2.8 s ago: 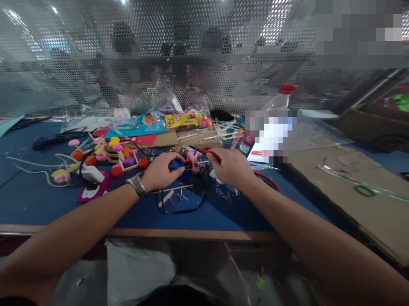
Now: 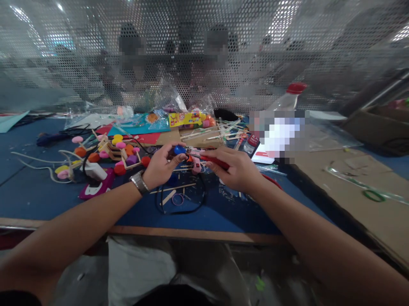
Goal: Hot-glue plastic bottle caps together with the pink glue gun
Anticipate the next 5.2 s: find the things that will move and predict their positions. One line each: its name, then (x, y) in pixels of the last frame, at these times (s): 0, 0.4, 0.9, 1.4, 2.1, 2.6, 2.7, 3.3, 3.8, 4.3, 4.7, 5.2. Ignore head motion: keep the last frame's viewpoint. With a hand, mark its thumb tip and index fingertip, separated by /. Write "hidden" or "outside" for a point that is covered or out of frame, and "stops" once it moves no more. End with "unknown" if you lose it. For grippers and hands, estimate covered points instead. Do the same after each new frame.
red utility knife: (213, 161) (214, 161) (211, 163) (209, 163) (207, 164) (206, 163) (206, 163) (204, 165) stops
blue bottle cap: (179, 150) (180, 151) (180, 152) (180, 152) (179, 153) (180, 153) (179, 153) (175, 153) (177, 155) (176, 155) stops
left hand: (187, 153)/(185, 146) (189, 157)/(185, 145) (190, 159)/(185, 143) (188, 159)/(186, 145) (187, 161)/(185, 147) (187, 160)/(186, 148) (186, 160)/(185, 148) (193, 165)/(182, 150) (192, 164)/(184, 146) (192, 165)/(181, 155) stops
right hand: (207, 163)/(198, 154) (208, 163)/(198, 154) (206, 164)/(197, 155) (205, 165)/(196, 156) (201, 167)/(195, 156) (201, 166)/(195, 156) (201, 166)/(194, 156) (199, 169)/(192, 158) (198, 169)/(193, 159) (198, 170)/(192, 160) stops

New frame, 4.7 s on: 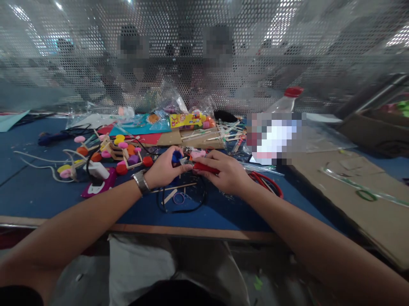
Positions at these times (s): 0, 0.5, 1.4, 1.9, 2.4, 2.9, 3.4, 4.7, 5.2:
left hand: (194, 165)/(182, 157) (194, 164)/(182, 157) (197, 170)/(181, 159) (198, 167)/(183, 158) (196, 163)/(181, 152) (196, 161)/(183, 156) (198, 165)/(181, 154) (195, 162)/(184, 149) (197, 165)/(180, 154)

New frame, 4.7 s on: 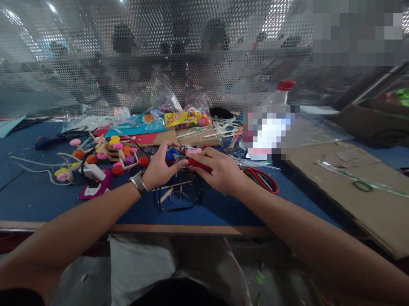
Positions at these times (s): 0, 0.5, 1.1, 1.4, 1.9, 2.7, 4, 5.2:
left hand: (189, 161)/(178, 148) (192, 163)/(175, 153) (190, 162)/(176, 153) (190, 162)/(176, 155) (191, 162)/(176, 156) (191, 164)/(177, 153) (192, 168)/(177, 152) (194, 169)/(175, 159)

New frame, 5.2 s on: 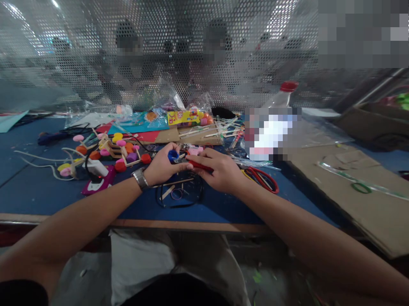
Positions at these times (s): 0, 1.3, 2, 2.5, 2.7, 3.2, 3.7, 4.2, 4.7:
left hand: (196, 166)/(177, 156) (195, 165)/(178, 152) (195, 162)/(178, 152) (196, 166)/(179, 151) (196, 165)/(179, 154) (196, 164)/(178, 155) (196, 164)/(181, 150) (195, 163)/(179, 154) (195, 163)/(179, 146)

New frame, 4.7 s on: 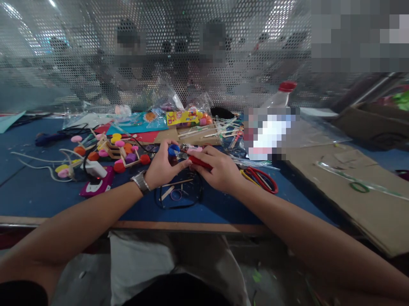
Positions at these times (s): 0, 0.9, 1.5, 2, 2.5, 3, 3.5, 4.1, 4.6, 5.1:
left hand: (194, 164)/(178, 147) (194, 162)/(178, 154) (194, 164)/(179, 149) (194, 161)/(178, 153) (193, 160)/(179, 152) (186, 152)/(178, 150) (182, 147)/(179, 147) (190, 158)/(180, 150) (190, 156)/(181, 152) (165, 136)/(172, 145)

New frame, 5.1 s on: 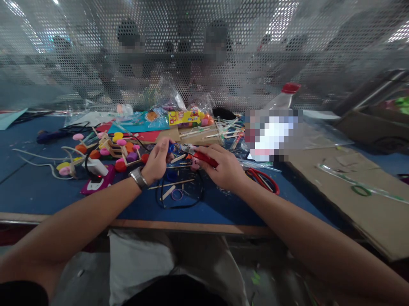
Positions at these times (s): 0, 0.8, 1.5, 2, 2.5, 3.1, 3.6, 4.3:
red utility knife: (203, 156) (236, 132) (218, 159) (218, 151) (218, 147) (210, 158) stops
blue bottle cap: (170, 150) (174, 162) (186, 181) stops
white bottle cap: hidden (217, 168) (217, 168) (209, 154) (207, 153) (188, 158) (183, 150) (182, 151)
left hand: (167, 135)/(173, 145) (182, 163)/(183, 165) (191, 180)/(188, 176) (183, 171)/(176, 169) (184, 168)/(180, 165) (192, 159)/(191, 158) (186, 148)/(188, 151) (185, 150)/(187, 150)
right hand: (197, 161)/(192, 149) (226, 134)/(225, 128) (210, 168)/(221, 169) (211, 155)/(211, 157) (208, 156)/(209, 157) (198, 163)/(197, 162) stops

